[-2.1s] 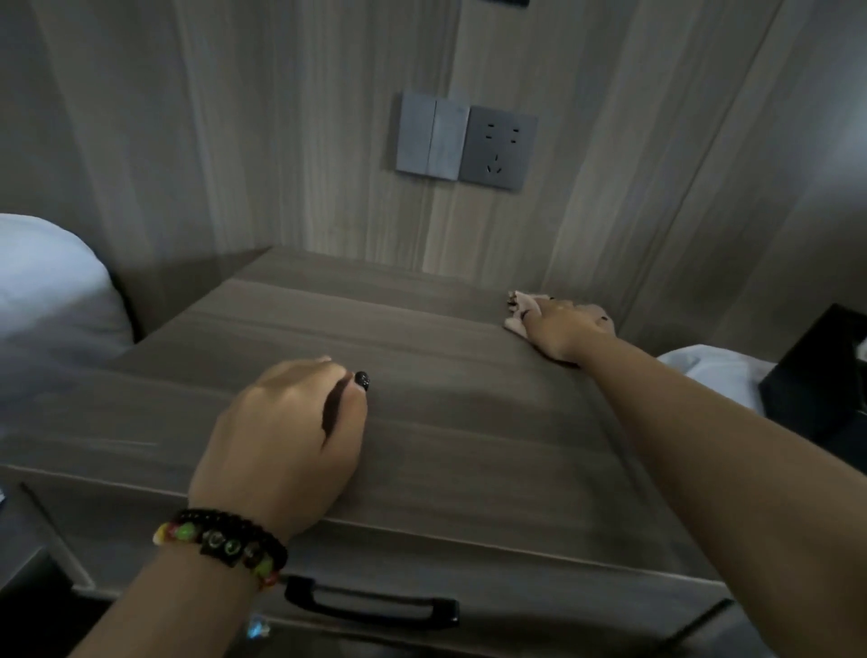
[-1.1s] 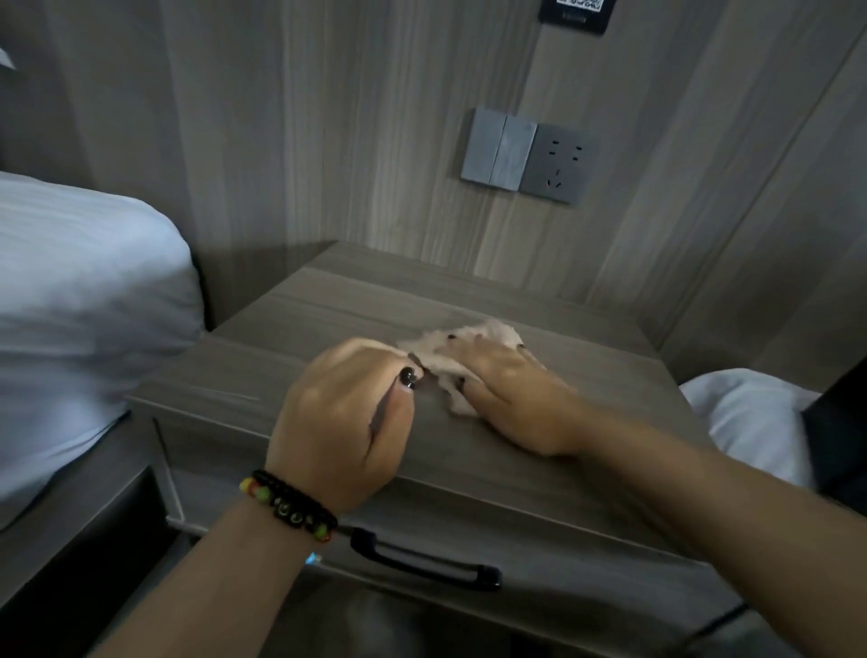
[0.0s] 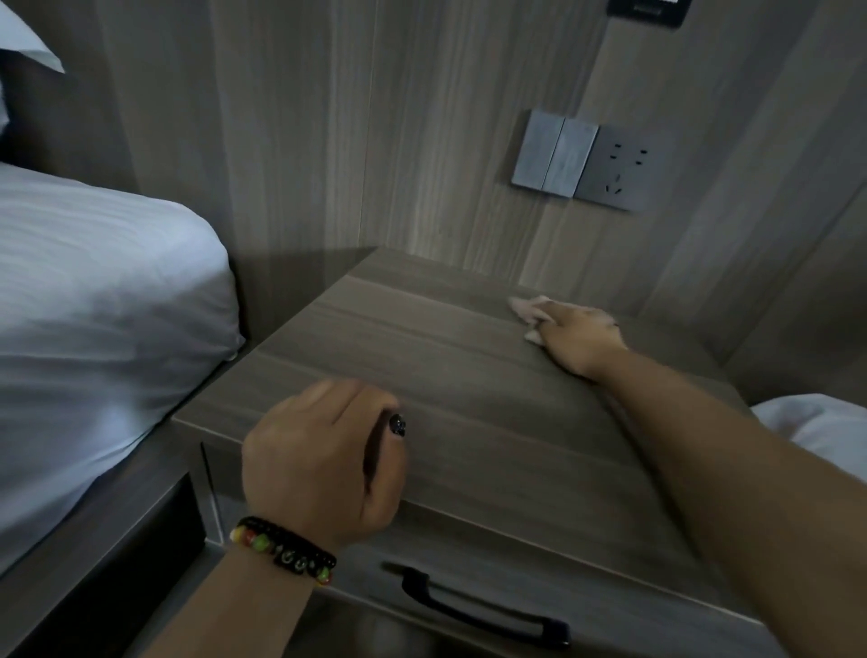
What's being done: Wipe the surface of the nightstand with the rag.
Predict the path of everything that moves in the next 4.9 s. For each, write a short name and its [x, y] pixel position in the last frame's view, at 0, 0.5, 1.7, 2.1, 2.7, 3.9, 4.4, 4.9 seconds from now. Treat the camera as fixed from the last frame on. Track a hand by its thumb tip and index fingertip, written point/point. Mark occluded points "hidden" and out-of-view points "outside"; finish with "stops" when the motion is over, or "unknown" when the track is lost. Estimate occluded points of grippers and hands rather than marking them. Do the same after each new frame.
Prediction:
beige rag: [553, 317] [522, 323] [368, 275] [369, 325] [594, 481] [655, 336] [638, 458] [593, 330]
left hand: [393, 410]/[392, 409] [392, 412]/[392, 415] [392, 426]/[390, 401] [288, 359]/[303, 310] [449, 392]/[453, 365] [535, 429]/[515, 407] [541, 438]/[523, 407] [407, 383]/[406, 358]
right hand: [522, 329]/[517, 301] [518, 328]/[501, 319] [354, 293]/[351, 288] [289, 365]/[295, 361] [626, 545]/[560, 482] [636, 341]/[644, 329] [674, 505]/[617, 451] [552, 334]/[569, 324]

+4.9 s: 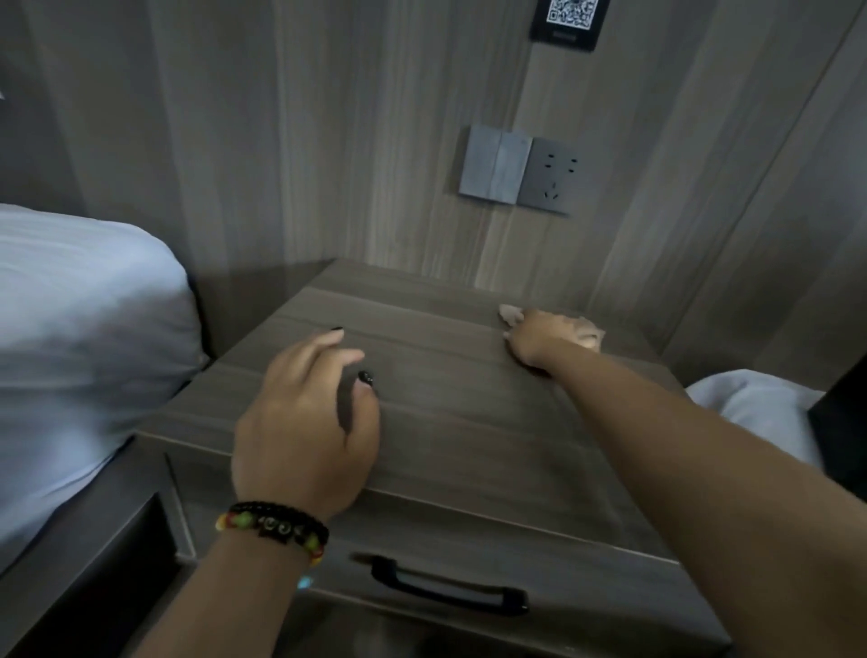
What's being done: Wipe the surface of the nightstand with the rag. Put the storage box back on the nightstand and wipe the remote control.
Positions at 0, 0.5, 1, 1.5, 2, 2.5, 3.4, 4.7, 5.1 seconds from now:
beige rag: [545, 326] [520, 351] [416, 326] [358, 314] [520, 455] [662, 448] [672, 479] stops
black leather storage box: [843, 427] [843, 427] [843, 427] [843, 427] [843, 427] [843, 427] outside outside [645, 372]
slim black remote control: hidden hidden hidden hidden hidden outside outside outside [735, 263]
white air conditioner remote: outside outside outside outside outside outside outside [750, 260] [521, 199]
left hand: [362, 381]/[362, 359] [360, 384]/[361, 354] [367, 384]/[356, 353] [366, 383]/[347, 336] [376, 374]/[352, 329] [657, 417]/[620, 340] outside/[837, 371] unknown
right hand: [506, 331]/[522, 321] [521, 359]/[498, 352] [420, 341]/[396, 326] [347, 342]/[333, 334] [545, 498]/[496, 446] [658, 477]/[629, 417] outside outside outside

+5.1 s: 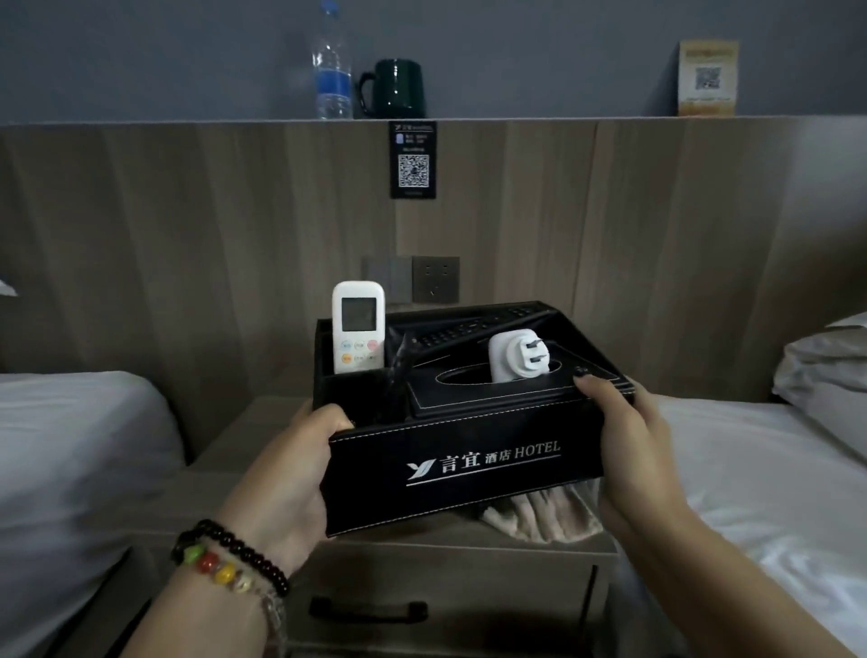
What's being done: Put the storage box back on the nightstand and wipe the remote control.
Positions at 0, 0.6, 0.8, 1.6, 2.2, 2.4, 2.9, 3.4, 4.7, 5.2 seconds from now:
beige rag: [545, 514] [545, 514] [545, 514] [545, 514] [545, 514] [545, 514] [545, 514] [545, 514] [538, 458] [523, 428]
black leather storage box: [463, 421] [326, 446] [311, 431] [304, 410] [290, 412] [305, 401] stops
slim black remote control: [398, 373] [219, 414] [224, 422] [323, 388] [311, 385] [379, 350] [454, 427] [459, 459] [428, 456] [425, 455]
white air conditioner remote: [358, 330] [211, 394] [216, 394] [266, 376] [266, 363] stops
left hand: [361, 436]/[378, 414] [240, 471]/[242, 423] [249, 463]/[194, 413] [352, 421]/[275, 393] [350, 422]/[242, 381] [354, 441]/[266, 381] [338, 456]/[333, 404] [448, 461]/[467, 469] [412, 441]/[440, 440] [410, 441]/[440, 438]
right hand: [575, 379]/[575, 368] [409, 386]/[414, 384] [398, 380]/[404, 380] [389, 347]/[385, 345] [323, 356]/[319, 342] [433, 308]/[424, 301] [510, 389]/[497, 385] [484, 403]/[474, 398] [530, 452]/[515, 427] [504, 440]/[524, 421]

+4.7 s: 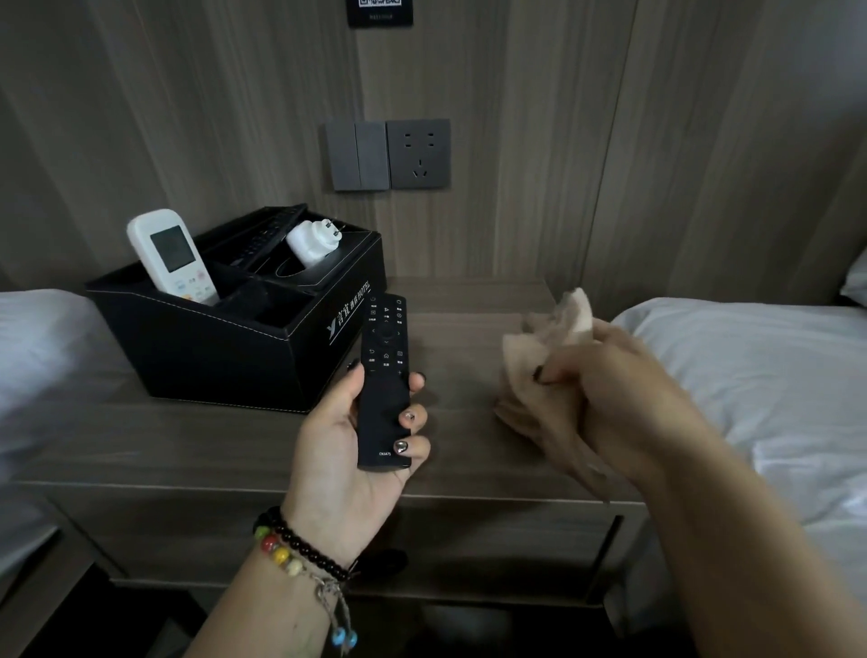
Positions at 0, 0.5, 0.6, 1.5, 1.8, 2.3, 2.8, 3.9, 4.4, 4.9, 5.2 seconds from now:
beige rag: [549, 380] [530, 341] [527, 365] [502, 395] [494, 396] [395, 426] [388, 470] [414, 464] [416, 464] [447, 398] [394, 473]
slim black remote control: [385, 383] [382, 381] [379, 382] [385, 381] [379, 383] [373, 365] [364, 372] [337, 367] [354, 369] [408, 374] [385, 361]
left hand: [372, 362]/[413, 359] [369, 361]/[413, 357] [367, 362]/[408, 355] [373, 363]/[416, 358] [363, 367]/[398, 352] [360, 363]/[414, 353] [343, 351]/[375, 338] [298, 341]/[337, 316] [343, 347]/[357, 314] [393, 374]/[422, 317] [367, 359]/[395, 315]
right hand: [540, 372]/[518, 338] [504, 356]/[531, 331] [494, 389]/[526, 388] [469, 422]/[486, 370] [493, 419]/[479, 380] [415, 460]/[378, 385] [416, 493]/[365, 430] [421, 482]/[405, 427] [432, 483]/[408, 426] [450, 415]/[436, 362] [410, 487]/[382, 428]

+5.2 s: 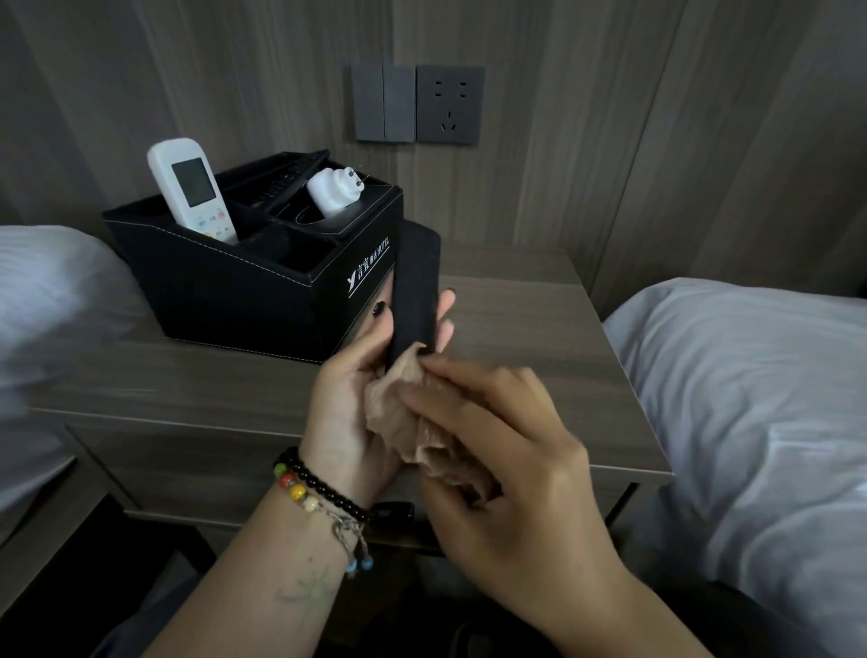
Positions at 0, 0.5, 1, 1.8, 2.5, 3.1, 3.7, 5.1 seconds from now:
beige rag: [420, 423] [541, 287] [594, 307] [574, 326] [440, 408] [428, 449] [676, 328] [564, 351]
slim black remote control: [413, 312] [486, 390] [492, 406] [473, 403] [444, 331] [383, 323] [532, 230] [514, 285]
left hand: [396, 309]/[426, 266] [482, 347]/[522, 316] [493, 379]/[533, 353] [471, 375]/[515, 348] [432, 333]/[461, 295] [362, 304]/[402, 275] [516, 252]/[520, 214] [213, 159]/[164, 92]
right hand: [436, 438]/[411, 377] [537, 308]/[541, 257] [583, 330]/[587, 278] [572, 344]/[569, 294] [469, 426]/[439, 378] [449, 453]/[416, 412] [667, 337]/[664, 306] [554, 381]/[550, 331]

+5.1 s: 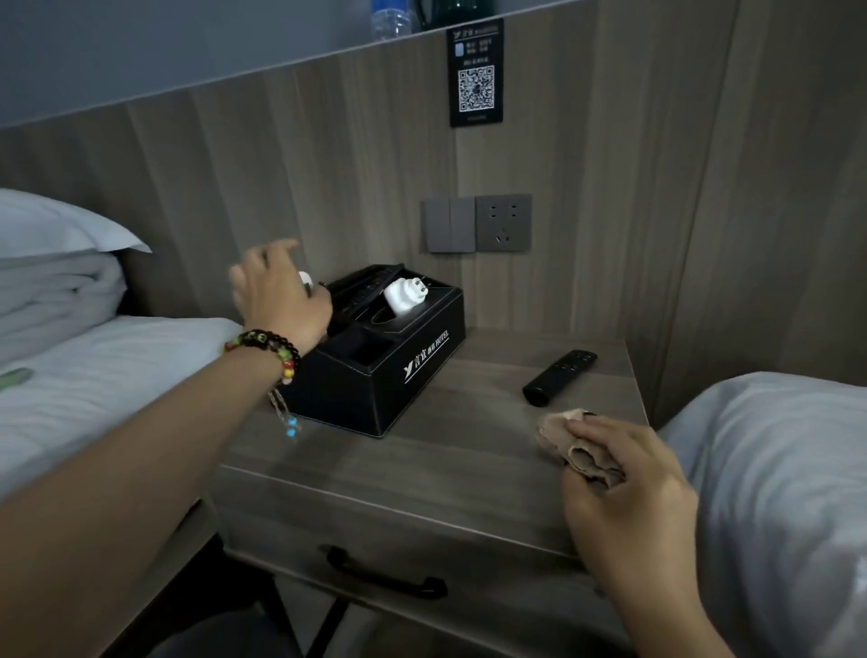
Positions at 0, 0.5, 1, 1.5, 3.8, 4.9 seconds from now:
beige rag: [580, 445] [563, 459] [526, 461] [518, 440] [606, 421] [600, 433]
white air conditioner remote: [303, 282] [306, 281] [418, 447] [466, 439] [507, 524] [483, 525]
left hand: [315, 285]/[292, 245] [301, 271]/[289, 248] [372, 377]/[403, 366] [431, 400]/[508, 396] [510, 471]/[565, 504] [517, 496]/[549, 434]
right hand: [573, 473]/[564, 425] [562, 490]/[556, 442] [517, 477]/[509, 432] [516, 460]/[506, 424] [598, 435]/[602, 398] [594, 444]/[598, 409]

